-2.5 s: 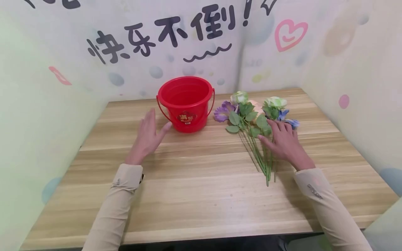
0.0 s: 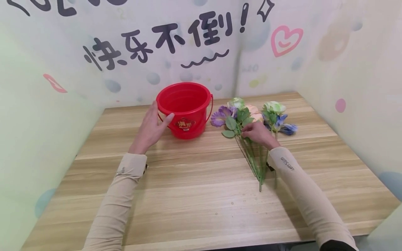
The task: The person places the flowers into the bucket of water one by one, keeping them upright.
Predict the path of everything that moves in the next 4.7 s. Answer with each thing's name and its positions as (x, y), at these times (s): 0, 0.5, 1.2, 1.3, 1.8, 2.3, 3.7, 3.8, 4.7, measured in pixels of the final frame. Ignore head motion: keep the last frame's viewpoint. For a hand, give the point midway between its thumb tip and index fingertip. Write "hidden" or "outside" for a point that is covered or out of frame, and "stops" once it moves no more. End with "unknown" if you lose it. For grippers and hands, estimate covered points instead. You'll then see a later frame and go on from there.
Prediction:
white rose with leafy stem: (240, 126) (239, 126) (238, 125) (238, 123) (244, 113) (241, 99) (238, 70) (236, 72) (227, 78)
right hand: (240, 133) (237, 132) (238, 131) (239, 130) (242, 122) (240, 108) (232, 73) (231, 74) (219, 84)

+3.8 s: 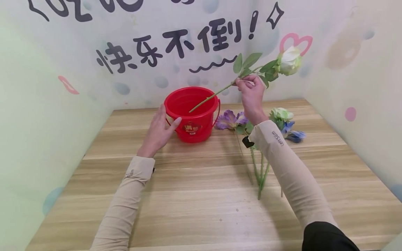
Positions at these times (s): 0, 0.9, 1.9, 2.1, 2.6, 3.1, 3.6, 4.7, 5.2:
white rose with leafy stem: (245, 77) (236, 83) (231, 85) (229, 85) (229, 87) (224, 88) (220, 90) (222, 93) (216, 91)
right hand: (240, 79) (227, 89) (220, 96) (218, 97) (218, 95) (215, 99) (213, 100) (217, 102) (218, 102)

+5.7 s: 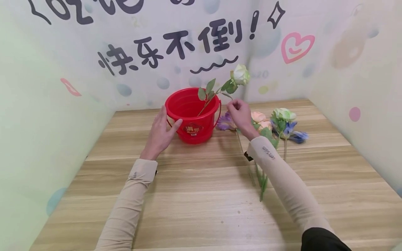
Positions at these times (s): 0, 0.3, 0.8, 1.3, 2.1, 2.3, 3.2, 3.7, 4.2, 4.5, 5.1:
purple iris flower: (231, 126) (231, 126) (231, 126) (231, 126) (231, 126) (241, 129) (243, 127) (247, 124) (252, 119) (252, 116) (259, 106)
right hand: (228, 107) (237, 108) (244, 116) (243, 127) (240, 137) (239, 137) (240, 136) (243, 131) (244, 125) (245, 120) (249, 112)

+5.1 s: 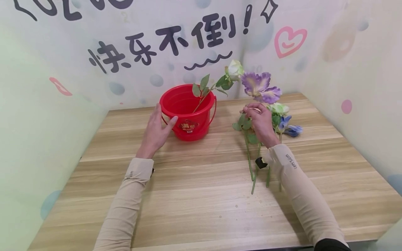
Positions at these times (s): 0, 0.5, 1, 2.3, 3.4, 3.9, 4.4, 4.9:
purple iris flower: (254, 98) (257, 89) (264, 82) (233, 85) (226, 88) (223, 91) (219, 93) (219, 93)
right hand: (244, 108) (246, 98) (249, 87) (223, 90) (214, 94) stops

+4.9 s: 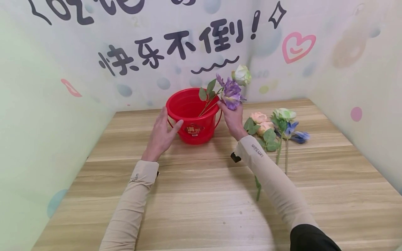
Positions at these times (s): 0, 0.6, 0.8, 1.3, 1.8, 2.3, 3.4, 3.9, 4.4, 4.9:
right hand: (221, 98) (221, 100) (221, 101) (226, 108) (242, 114) (259, 118) (281, 128) (285, 133) (284, 135) (282, 138)

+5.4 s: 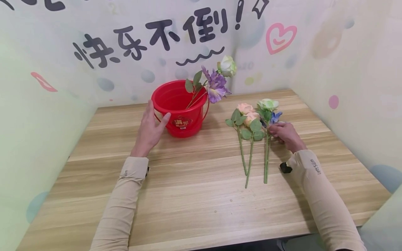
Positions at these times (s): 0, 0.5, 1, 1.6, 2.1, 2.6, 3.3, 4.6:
white rose with leafy stem: (267, 124) (266, 124) (266, 124) (267, 124) (267, 124) (270, 121) (269, 115) (261, 102)
right hand: (266, 129) (264, 130) (262, 130) (264, 129) (265, 126) (266, 123) (266, 117) (257, 109)

